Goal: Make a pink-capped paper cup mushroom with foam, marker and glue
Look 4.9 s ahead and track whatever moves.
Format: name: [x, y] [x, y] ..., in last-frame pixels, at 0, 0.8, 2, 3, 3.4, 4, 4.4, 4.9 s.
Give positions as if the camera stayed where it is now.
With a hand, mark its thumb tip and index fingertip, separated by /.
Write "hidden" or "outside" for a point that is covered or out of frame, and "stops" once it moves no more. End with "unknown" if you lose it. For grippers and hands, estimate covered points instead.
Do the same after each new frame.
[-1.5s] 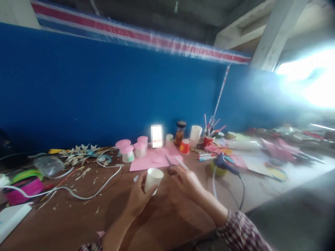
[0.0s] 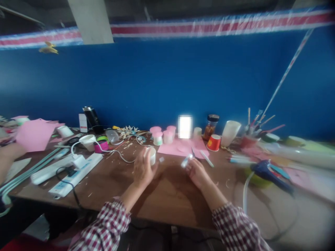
white paper cup: [152, 155] [157, 154] [157, 154] [157, 154] [157, 154] [156, 158] [167, 160] [174, 170]
white and blue marker: [186, 161] [187, 160] [188, 154] [189, 156] [222, 161] [221, 179] stops
clear marker cap: [162, 160] [164, 158] [182, 161] [187, 162] hidden hidden hidden hidden
white and green marker: [207, 159] [207, 159] [207, 159] [207, 159] [207, 159] [207, 157] [199, 154] [189, 162]
left hand: [157, 161]/[152, 149] [164, 162]/[163, 160] [180, 165]/[179, 163] [180, 165]/[178, 160] [161, 168]/[160, 166] [161, 165]/[160, 166] [162, 162]/[164, 163] [167, 169]/[170, 170]
right hand: [189, 158]/[190, 161] [189, 158]/[191, 159] [189, 158]/[193, 157] [192, 155]/[194, 155] [216, 156]/[222, 154] [212, 163]/[208, 161] [197, 161]/[195, 161] [185, 166]/[185, 164]

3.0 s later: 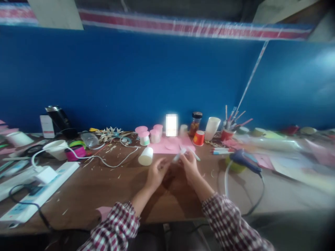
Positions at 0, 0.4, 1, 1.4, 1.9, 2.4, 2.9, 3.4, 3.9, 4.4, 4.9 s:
white paper cup: [146, 156] [146, 156] [144, 159] [156, 160] [164, 169] [165, 169] [160, 176] [161, 176] [159, 175] stops
white and blue marker: [180, 154] [207, 151] [198, 156] stops
white and green marker: [195, 155] [195, 155] [194, 154] [187, 152] [178, 162] [179, 163] [174, 164] [177, 164] [178, 164] [179, 159] [177, 160]
left hand: [169, 163]/[167, 158] [150, 169]/[149, 167] [149, 166]/[149, 167] [150, 163]/[152, 163] [157, 169]/[160, 169] [161, 171]/[158, 163] [164, 174]/[153, 157] [165, 175]/[160, 161] [164, 171]/[158, 166] [161, 170]/[159, 169] [162, 170]/[159, 170]
right hand: [180, 153]/[182, 152] [202, 151]/[207, 148] [198, 157]/[195, 156] [185, 157]/[183, 158] [174, 163]/[174, 161] [172, 166]/[174, 161] [168, 169]/[171, 162] [169, 167]/[170, 161] [175, 162]/[173, 163] [176, 162]/[174, 168] [174, 163]/[175, 169]

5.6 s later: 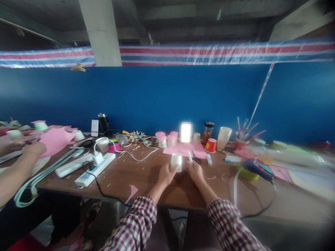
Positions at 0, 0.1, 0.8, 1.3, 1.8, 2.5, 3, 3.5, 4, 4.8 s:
white paper cup: [176, 163] [176, 163] [177, 163] [176, 163] [176, 163] [175, 161] [175, 149] [178, 148] [177, 150] [182, 152]
white and green marker: [190, 157] [190, 157] [190, 157] [189, 157] [189, 156] [192, 156] [194, 149] [191, 153] [200, 150] [197, 156]
left hand: [178, 164]/[174, 166] [178, 165]/[174, 166] [178, 165]/[174, 167] [177, 164]/[174, 166] [178, 164]/[174, 165] [176, 161]/[175, 163] [173, 148]/[175, 148] [174, 147]/[179, 150] [173, 148]/[179, 150] [179, 149]/[181, 151]
right hand: [187, 161]/[188, 168] [187, 161]/[188, 168] [187, 161]/[188, 168] [187, 162]/[188, 168] [187, 162]/[188, 168] [189, 158]/[189, 165] [192, 151]/[193, 148] [187, 153]/[189, 149] [196, 148]/[194, 150] [188, 154]/[187, 154]

